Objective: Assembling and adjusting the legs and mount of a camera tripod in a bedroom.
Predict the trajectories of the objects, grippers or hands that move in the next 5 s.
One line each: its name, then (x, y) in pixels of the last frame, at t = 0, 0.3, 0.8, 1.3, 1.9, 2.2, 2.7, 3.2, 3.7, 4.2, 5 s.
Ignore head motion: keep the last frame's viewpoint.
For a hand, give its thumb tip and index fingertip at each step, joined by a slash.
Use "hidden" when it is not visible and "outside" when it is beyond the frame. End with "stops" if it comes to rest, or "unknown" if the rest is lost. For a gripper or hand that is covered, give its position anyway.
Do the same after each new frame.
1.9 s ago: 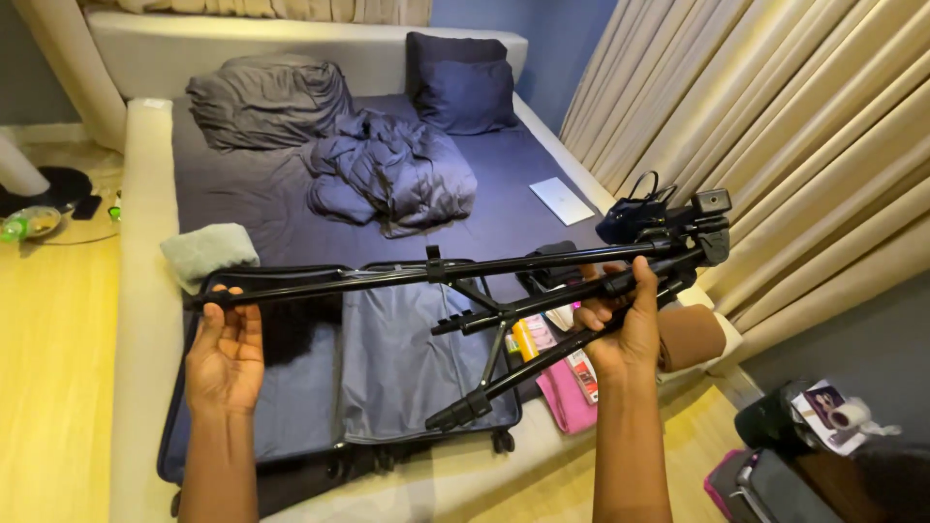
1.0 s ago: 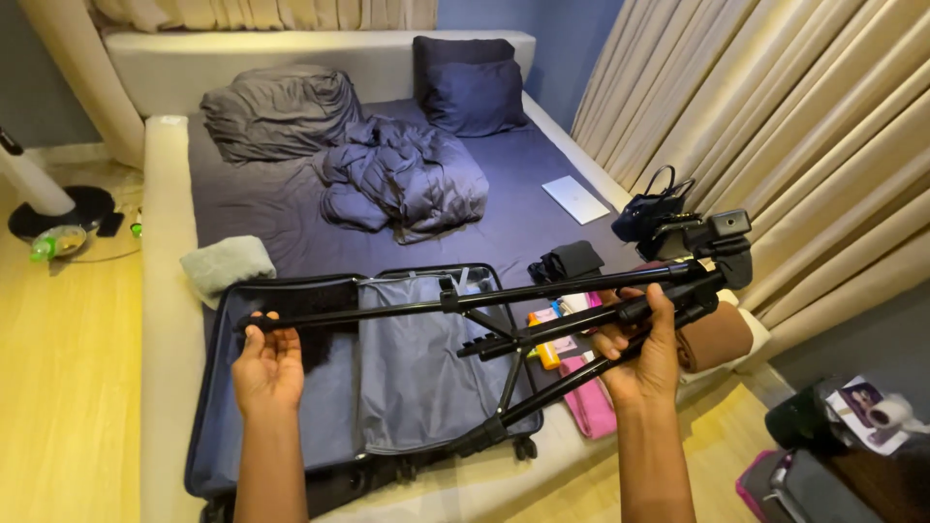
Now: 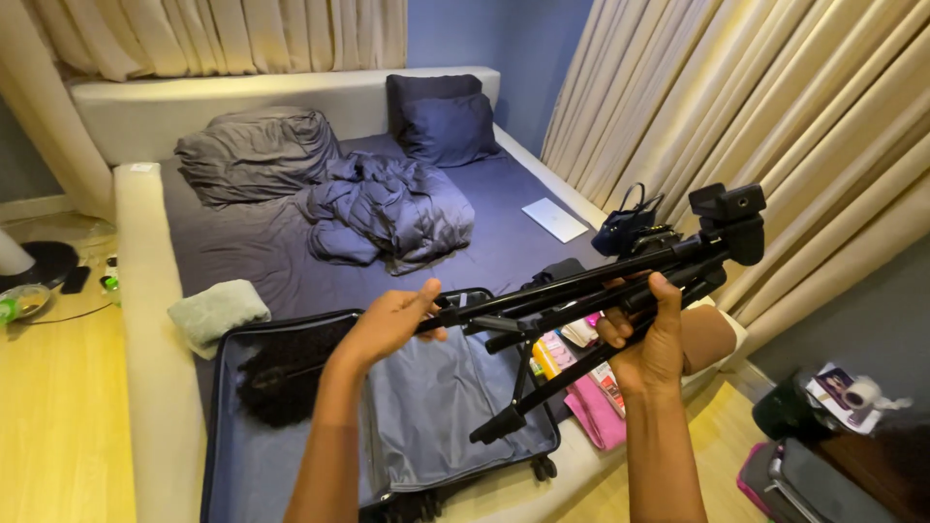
black camera tripod: (549, 323) (557, 321) (561, 324) (561, 321) (575, 305) (577, 315) (579, 314) (566, 324) (548, 318) (535, 332) (534, 349)
left hand: (436, 283)/(437, 325) (450, 286)/(446, 332) (472, 323)/(454, 336) (481, 321)/(456, 319) (516, 356)/(499, 326) (515, 377)/(507, 347) (503, 366)/(493, 343) (515, 412)/(478, 299) (494, 324)/(453, 287) (452, 316)/(430, 310) (478, 313)/(479, 280)
right hand: (658, 275)/(634, 274) (668, 279)/(639, 280) (674, 281)/(643, 283) (675, 281)/(647, 281) (676, 294)/(651, 302) (686, 315)/(672, 319) (697, 313)/(675, 315) (687, 308)/(670, 313) (675, 302)/(643, 299) (676, 306)/(642, 308) (678, 311)/(653, 314)

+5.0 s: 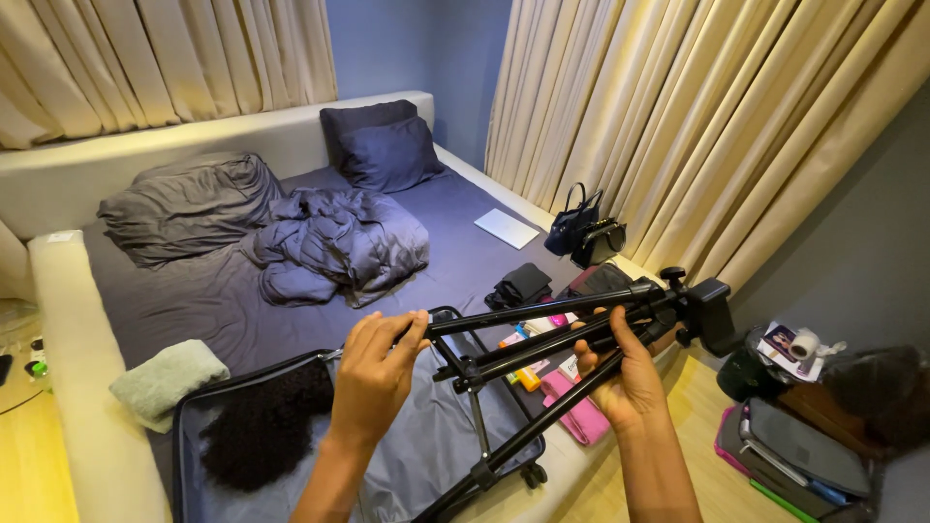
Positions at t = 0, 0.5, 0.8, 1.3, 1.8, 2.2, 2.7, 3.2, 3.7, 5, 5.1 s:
black camera tripod: (491, 369) (485, 371) (486, 369) (494, 366) (512, 369) (512, 371) (508, 371) (511, 377) (513, 382) (458, 361) (456, 360)
left hand: (429, 343)/(424, 311) (417, 321)/(414, 305) (408, 333)/(409, 323) (374, 333)/(376, 324) (296, 332)/(296, 331) (253, 347)/(252, 351) (338, 362)/(357, 367) (443, 296)/(429, 339) (468, 348)/(436, 360) (445, 376)/(411, 374) (441, 379)/(408, 376)
right hand: (621, 308)/(600, 314) (614, 313)/(593, 317) (619, 313)/(594, 316) (634, 312)/(606, 315) (659, 318)/(630, 319) (661, 318)/(632, 320) (652, 316)/(626, 317) (657, 319)/(629, 324) (658, 322)/(632, 327) (602, 324)/(597, 327) (604, 326)/(593, 329)

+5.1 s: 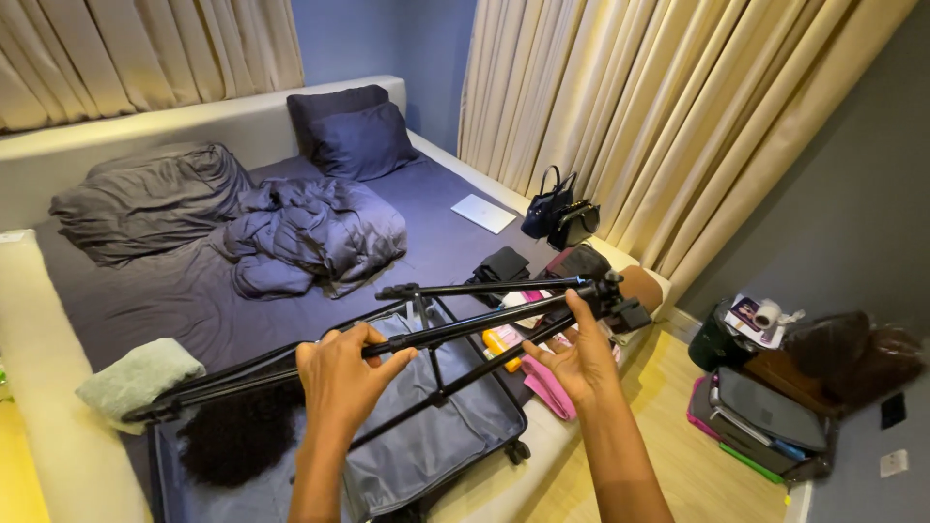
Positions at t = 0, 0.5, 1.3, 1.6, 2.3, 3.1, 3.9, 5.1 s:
black camera tripod: (429, 337) (442, 333) (443, 314) (438, 306) (447, 323) (451, 348) stops
left hand: (414, 356)/(381, 355) (425, 374)/(390, 367) (427, 397)/(396, 378) (425, 396)/(400, 384) (414, 410)/(389, 379) (399, 323)/(393, 285) (389, 307)/(387, 297) (268, 332)/(272, 328)
right hand: (571, 297)/(562, 301) (571, 295)/(572, 298) (574, 309)/(581, 303) (571, 306)/(570, 304) (577, 291)/(576, 294) (590, 296)/(598, 296) (592, 297)/(599, 300) (604, 302)/(610, 300)

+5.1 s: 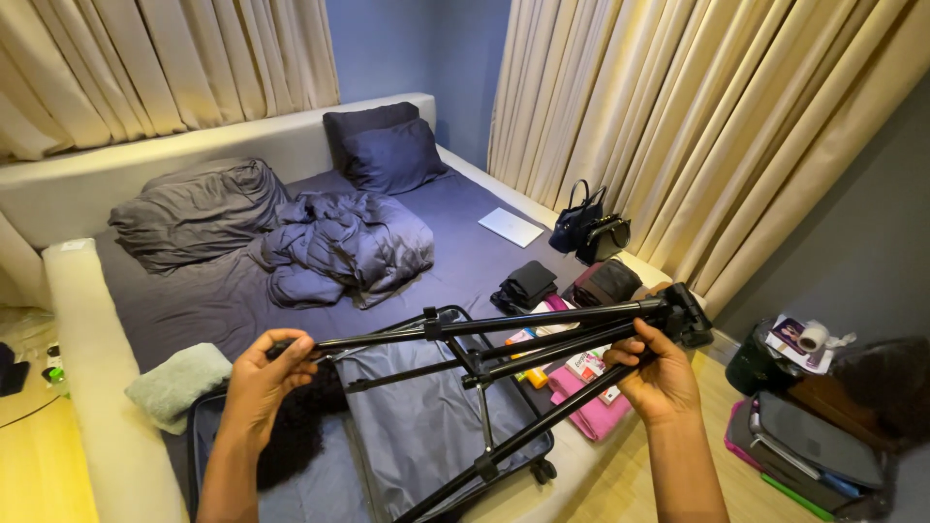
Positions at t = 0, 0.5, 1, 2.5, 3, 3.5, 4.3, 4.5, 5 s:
black camera tripod: (485, 372) (479, 377) (474, 381) (455, 388) (454, 387) (461, 388) (466, 389) (468, 390) (465, 383)
left hand: (305, 343)/(308, 339) (248, 366)/(236, 357) (233, 372)/(221, 365) (359, 351)/(372, 347) (359, 350)/(370, 345) (362, 345)/(383, 348) (373, 341)/(386, 364) (388, 347)/(393, 361) (399, 353)/(388, 346)
right hand: (640, 323)/(646, 320) (628, 322)/(635, 322) (622, 325)/(630, 326) (595, 331)/(602, 337) (593, 331)/(597, 334) (591, 333)/(596, 338) (584, 332)/(590, 331) (586, 333)/(592, 335) (599, 331)/(603, 332)

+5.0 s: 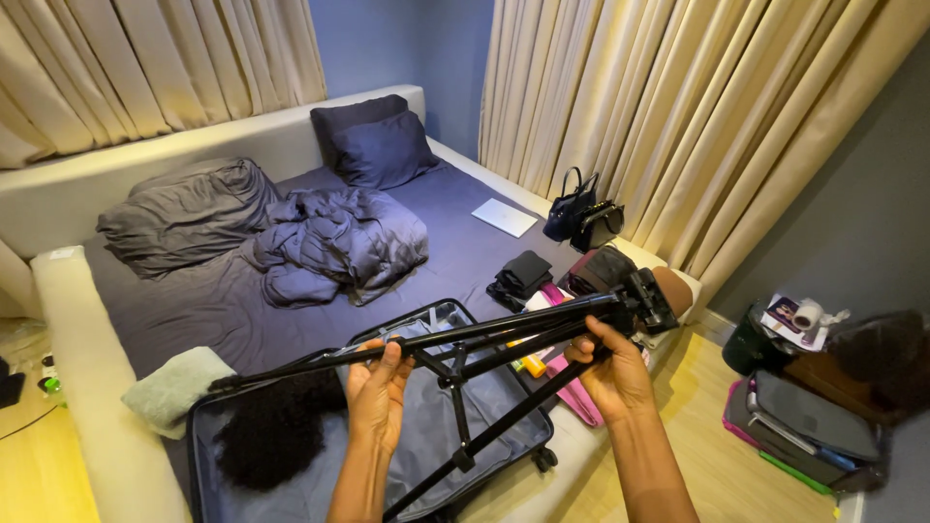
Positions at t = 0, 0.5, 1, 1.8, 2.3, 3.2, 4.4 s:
black camera tripod: (461, 375) (463, 377) (481, 381) (512, 336) (508, 309) (492, 299) (496, 298)
left hand: (393, 347)/(382, 341) (386, 356)/(386, 352) (353, 375)/(344, 375) (488, 273)/(485, 300) (470, 256)/(493, 280) (498, 298)/(494, 287) (504, 318)/(492, 295)
right hand: (592, 319)/(596, 320) (579, 318)/(587, 317) (543, 324)/(557, 307) (506, 308)/(515, 262) (524, 281)/(526, 255) (525, 259)/(502, 291) (521, 280)/(534, 285)

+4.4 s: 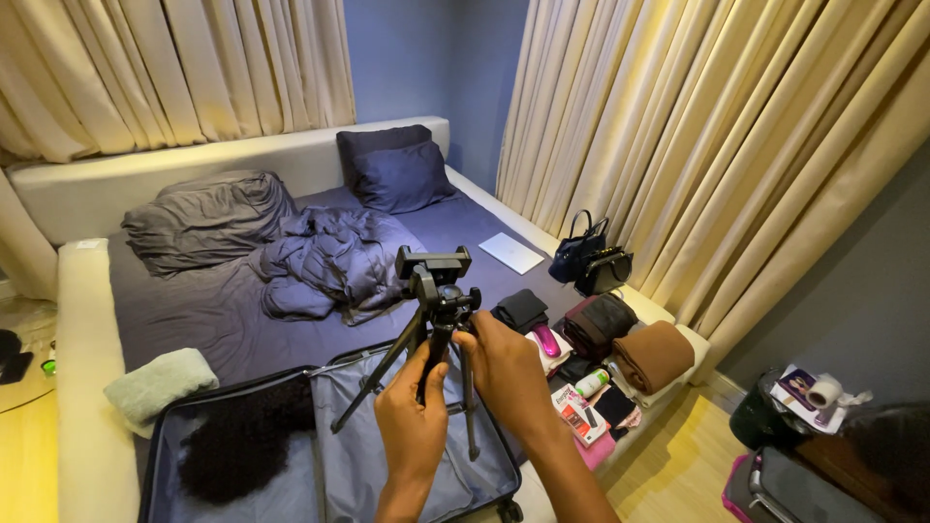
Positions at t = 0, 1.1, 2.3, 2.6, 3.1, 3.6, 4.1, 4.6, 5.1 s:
black camera tripod: (433, 346) (427, 353) (417, 359) (394, 358) (378, 376) (376, 395) (378, 410) (367, 426) (364, 424)
left hand: (440, 367)/(434, 341) (444, 372)/(432, 345) (426, 372)/(417, 345) (410, 372)/(396, 346) (396, 382)/(384, 356) (396, 402)/(390, 377) (392, 404)/(397, 384) (384, 380)/(327, 311) (375, 365)/(325, 323)
right hand: (457, 331)/(475, 337) (474, 323)/(460, 356) (444, 331)/(450, 330) (425, 338)/(435, 324) (397, 345)/(413, 338) (391, 380)/(403, 381) (396, 382)/(405, 377) (378, 399)/(386, 389) (370, 398)/(382, 391)

